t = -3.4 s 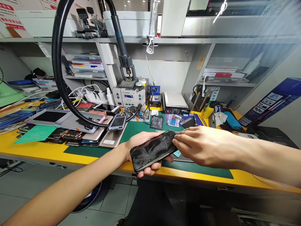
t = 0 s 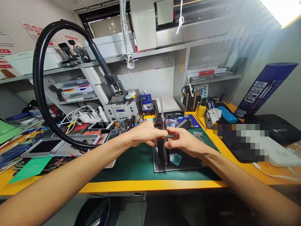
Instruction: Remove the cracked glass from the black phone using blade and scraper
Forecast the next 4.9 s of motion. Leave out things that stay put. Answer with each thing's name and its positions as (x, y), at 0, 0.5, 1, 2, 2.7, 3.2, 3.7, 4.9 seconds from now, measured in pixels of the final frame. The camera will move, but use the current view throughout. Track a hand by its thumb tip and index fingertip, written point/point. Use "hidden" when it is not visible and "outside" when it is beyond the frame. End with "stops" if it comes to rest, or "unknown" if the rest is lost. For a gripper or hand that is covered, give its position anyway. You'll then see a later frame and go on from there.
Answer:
black phone with cracked glass: (162, 142) (160, 137) (152, 137) hidden (162, 136) (161, 137) (164, 136) (170, 140)
clear plastic scraper card: (161, 108) (152, 105) (139, 119) (149, 108) (175, 97) (171, 128) (172, 126) (181, 131)
right hand: (166, 146)/(163, 139) (169, 139)/(166, 138) (166, 142)/(163, 146) (154, 120)/(160, 111) (178, 104)/(182, 107) (176, 137)/(178, 140) (174, 132)/(178, 141) (180, 141)/(185, 148)

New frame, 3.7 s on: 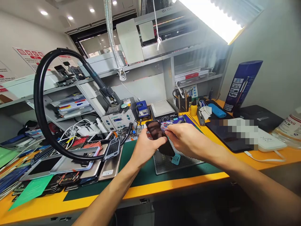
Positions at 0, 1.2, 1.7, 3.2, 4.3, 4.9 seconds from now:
black phone with cracked glass: (160, 138) (166, 141) (167, 141) (167, 142) hidden (157, 138)
clear plastic scraper card: (166, 127) (175, 131) (176, 133) (173, 139) (167, 132) (164, 128)
left hand: (165, 137)/(159, 131) (170, 126)/(164, 121) (172, 126)/(165, 121) (166, 128)/(162, 129) unknown
right hand: (168, 133)/(173, 141) (175, 141)/(181, 147) (178, 146)/(182, 152) (176, 145)/(176, 150) (172, 142)/(174, 142) (191, 108)/(196, 106)

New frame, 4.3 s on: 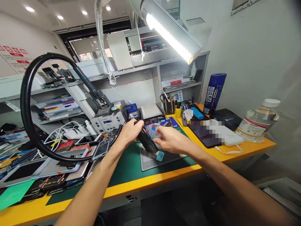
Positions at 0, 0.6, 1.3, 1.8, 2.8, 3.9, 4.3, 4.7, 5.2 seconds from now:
small yellow squeeze bottle: (178, 112) (179, 113) (162, 126) (156, 125) (163, 127) (179, 111) stops
right hand: (156, 140)/(158, 140) (176, 111)/(180, 109) (160, 132)/(169, 131) (157, 127)/(162, 127) (164, 131)/(165, 128) (166, 113)/(169, 111) (147, 130)/(153, 135) (148, 133)/(154, 137) (151, 134)/(157, 139)

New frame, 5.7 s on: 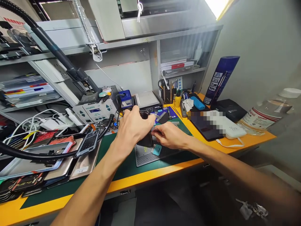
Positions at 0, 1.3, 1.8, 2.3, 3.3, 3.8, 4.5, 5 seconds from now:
black phone with cracked glass: (146, 132) (146, 133) (146, 134) (148, 136) hidden hidden (133, 137) (130, 134)
clear plastic scraper card: (154, 130) hidden hidden hidden (143, 140) (147, 140) (151, 139) hidden
left hand: (150, 115)/(141, 114) (144, 119)/(139, 121) (142, 128)/(137, 126) (145, 126)/(139, 125) unknown
right hand: (154, 134)/(159, 140) (156, 141)/(154, 143) (149, 152)/(150, 149) (154, 149)/(153, 150) (146, 146)/(148, 150) (146, 151)/(143, 155) (153, 132)/(161, 139) (140, 140)/(135, 137)

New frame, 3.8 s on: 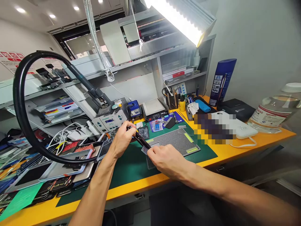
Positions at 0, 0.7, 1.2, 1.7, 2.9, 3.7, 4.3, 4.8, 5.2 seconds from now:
black phone with cracked glass: hidden (143, 141) (140, 139) (141, 140) (138, 133) (139, 135) (137, 133) (138, 135) (138, 133)
right hand: (155, 154)/(153, 158) (160, 136)/(169, 143) (149, 144)/(145, 142) (149, 145)/(147, 145) (146, 141)/(151, 145) (147, 140)/(153, 143) (145, 140)/(151, 145) stops

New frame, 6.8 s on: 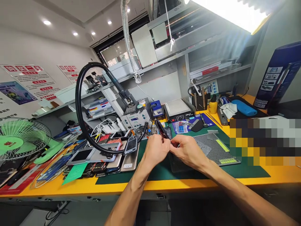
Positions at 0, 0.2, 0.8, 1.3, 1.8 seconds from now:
black phone with cracked glass: (162, 132) (163, 132) (163, 133) (162, 132) (168, 135)
left hand: (169, 141)/(165, 141) (169, 141)/(165, 141) (169, 142)/(165, 142) (169, 141)/(164, 141) (166, 136)/(165, 135)

